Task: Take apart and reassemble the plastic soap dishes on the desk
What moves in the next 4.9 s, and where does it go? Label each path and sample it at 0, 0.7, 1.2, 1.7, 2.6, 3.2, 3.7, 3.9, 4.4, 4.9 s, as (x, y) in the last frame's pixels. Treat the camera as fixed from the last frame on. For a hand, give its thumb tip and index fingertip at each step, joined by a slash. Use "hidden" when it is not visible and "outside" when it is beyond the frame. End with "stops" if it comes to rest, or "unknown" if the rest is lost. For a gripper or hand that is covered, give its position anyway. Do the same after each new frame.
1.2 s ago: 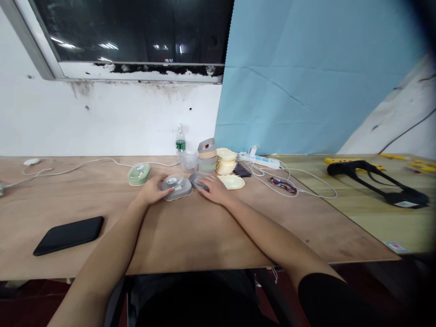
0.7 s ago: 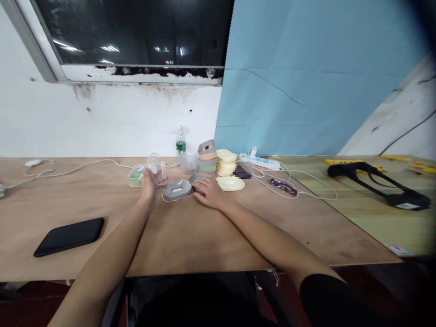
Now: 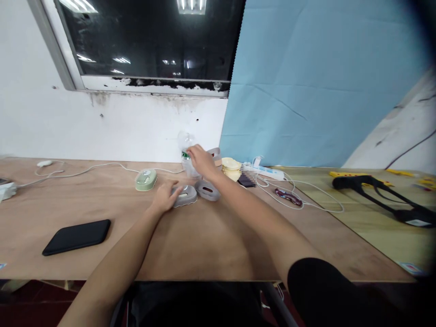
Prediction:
clear plastic soap dish lid: (185, 145) (192, 160) stops
gray slotted soap dish insert: (185, 194) (185, 194) (186, 183) (194, 186) (186, 184) (190, 186) (193, 184) (197, 182) (207, 186) (208, 184)
cream soap dish base: (185, 202) (186, 201) (188, 189) (198, 192) (238, 179) (234, 187) stops
left hand: (180, 187)/(180, 182) (187, 207)/(182, 187) (186, 193)/(181, 179) (193, 200)/(188, 180) (190, 196)/(183, 176) (191, 199)/(186, 179) (191, 192)/(193, 181) (195, 196)/(195, 181) (160, 180)/(155, 175) (158, 184)/(146, 176)
right hand: (190, 154)/(186, 154) (191, 150)/(191, 147) (195, 190)/(197, 188) (198, 196)/(196, 196) (239, 186)/(237, 188) (229, 194)/(234, 196) (199, 212)/(200, 201) (206, 202)/(204, 202) (216, 195)/(215, 192) (216, 194)/(214, 192)

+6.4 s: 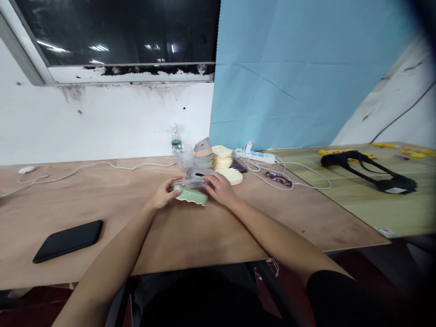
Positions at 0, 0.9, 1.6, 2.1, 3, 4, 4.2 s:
clear plastic soap dish lid: (192, 184) (236, 153) (191, 121) (182, 150) stops
green slotted soap dish insert: (191, 194) (184, 185) (182, 184) (181, 185) (187, 191) (218, 165) (238, 160)
cream soap dish base: (190, 201) (184, 192) (184, 191) (184, 192) (188, 197) stops
left hand: (181, 191)/(182, 178) (172, 180)/(178, 191) (171, 179)/(176, 192) (172, 180)/(177, 190) (181, 186)/(183, 180) (185, 198)/(184, 179) (185, 197)/(185, 185)
right hand: (204, 186)/(201, 178) (244, 156)/(249, 149) (193, 137)/(198, 132) (184, 141)/(184, 138) (193, 199)/(192, 193) (229, 166)/(230, 159) (248, 163)/(254, 155)

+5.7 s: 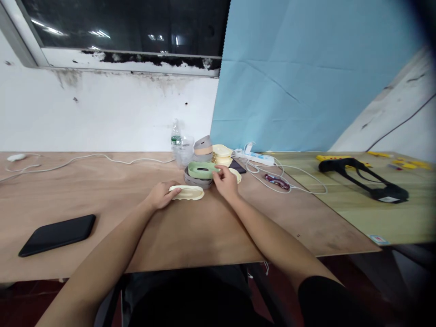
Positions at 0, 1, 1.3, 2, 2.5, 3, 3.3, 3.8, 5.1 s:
gray slotted soap dish insert: (198, 179) (198, 179) (198, 179) (198, 179) (198, 179) (197, 178) (198, 180) (193, 181) (185, 181)
gray slotted soap dish insert: (198, 184) (198, 184) (198, 184) (198, 184) (198, 184) (197, 183) (198, 184) (193, 185) (184, 196)
green slotted soap dish insert: (202, 170) (198, 169) (198, 169) (198, 169) (198, 169) (198, 169) (199, 171) (193, 172) (186, 168)
cream soap dish base: (187, 193) (187, 191) (186, 191) (230, 171) (227, 174) (233, 174) (233, 174) (233, 174) (220, 173)
left hand: (180, 188)/(182, 188) (180, 187)/(183, 189) (173, 180)/(178, 185) (180, 188)/(182, 186) (182, 190)/(181, 186) (178, 195)/(172, 183) stops
right hand: (213, 172)/(214, 168) (207, 177)/(204, 176) (198, 188)/(195, 183) (244, 165)/(242, 166) (241, 167)/(240, 168) (208, 179)/(207, 168) (206, 183)/(207, 169) (202, 187)/(202, 171) (221, 179)/(223, 170)

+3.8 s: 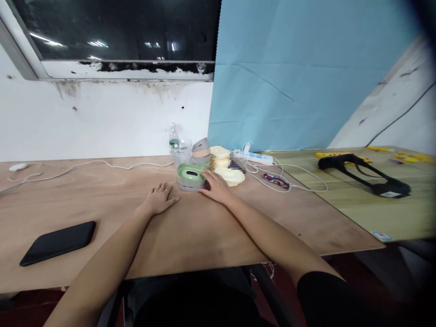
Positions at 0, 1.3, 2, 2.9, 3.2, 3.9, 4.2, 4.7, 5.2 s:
gray slotted soap dish insert: (191, 183) (182, 193) stops
gray slotted soap dish insert: (191, 188) (181, 204) stops
green slotted soap dish insert: (191, 174) (185, 170) (185, 170) (185, 170) (185, 170) (188, 172) (188, 169) (183, 185) (187, 182)
cream soap dish base: (231, 175) (218, 176) (217, 178) (187, 214) (190, 225) (189, 233) stops
left hand: (178, 199)/(172, 187) (178, 198)/(172, 187) (179, 198)/(173, 188) (182, 192)/(185, 190) (185, 200)/(188, 197) (185, 200)/(187, 195) (185, 200)/(186, 188) (179, 190)/(169, 168) (176, 184)/(168, 168)
right hand: (201, 190)/(200, 173) (220, 180)/(221, 171) (217, 177)/(219, 179) (208, 187)/(209, 196) (204, 182)/(204, 177) (200, 182)/(198, 180) (200, 181)/(201, 178) (199, 190)/(201, 186) (203, 182)/(203, 171)

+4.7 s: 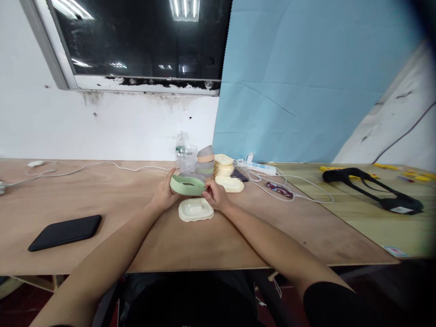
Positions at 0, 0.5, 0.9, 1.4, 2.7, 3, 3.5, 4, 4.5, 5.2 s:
clear plastic soap dish lid: (187, 153) (187, 153) (187, 153) (187, 153) (189, 147) (193, 171) (193, 194) (193, 203) (193, 203) (175, 196)
green slotted soap dish insert: (188, 185) (192, 182) (195, 192) (195, 207) (193, 208) (193, 208) (193, 208) (193, 208) (194, 209) (175, 200)
cream soap dish base: (196, 210) (196, 210) (196, 210) (196, 210) (196, 210) (196, 210) (196, 210) (196, 210) (194, 219) (174, 209)
left hand: (184, 191)/(176, 169) (181, 185)/(174, 170) (186, 187)/(185, 187) (189, 197)/(187, 201) (187, 194)/(186, 196) (183, 185)/(180, 175) (184, 185)/(186, 186) (186, 195)/(187, 198) (188, 196)/(188, 196) (170, 178)/(166, 176)
right hand: (203, 192)/(204, 189) (207, 184)/(207, 174) (207, 185)/(204, 185) (206, 198)/(200, 197) (200, 149)/(193, 138) (204, 172)/(207, 160) (203, 192)/(202, 184) (200, 198)/(200, 194) (201, 201)/(200, 196) (197, 207)/(196, 202)

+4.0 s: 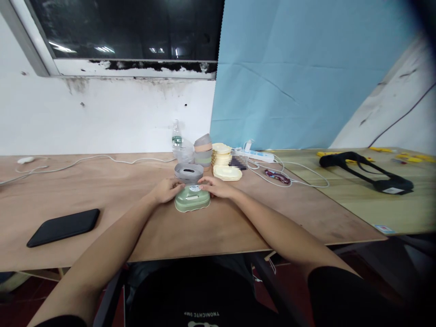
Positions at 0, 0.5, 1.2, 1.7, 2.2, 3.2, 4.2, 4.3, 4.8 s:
cream soap dish base: (228, 172) (228, 172) (228, 172) (228, 172) (228, 172) (228, 172) (208, 158) (197, 166) (187, 179)
clear plastic soap dish lid: (191, 193) (192, 193) (174, 187) (174, 187) (143, 165) hidden (121, 168) stops
green slotted soap dish insert: (192, 199) (193, 199) (174, 191) (175, 192) (145, 168) hidden (121, 172) stops
cream soap dish base: (192, 208) (193, 208) (172, 200) (176, 200) hidden hidden hidden hidden hidden
left hand: (185, 185)/(185, 188) (186, 186)/(186, 186) (167, 169)/(163, 168) (187, 193)/(184, 184) (150, 176)/(147, 167) unknown
right hand: (199, 188)/(198, 184) (199, 190)/(199, 186) (195, 196)/(195, 192) (196, 196)/(194, 191) (196, 196)/(195, 191) (197, 193)/(196, 189) (214, 170)/(213, 170) (209, 176)/(207, 176) (205, 177)/(201, 178)

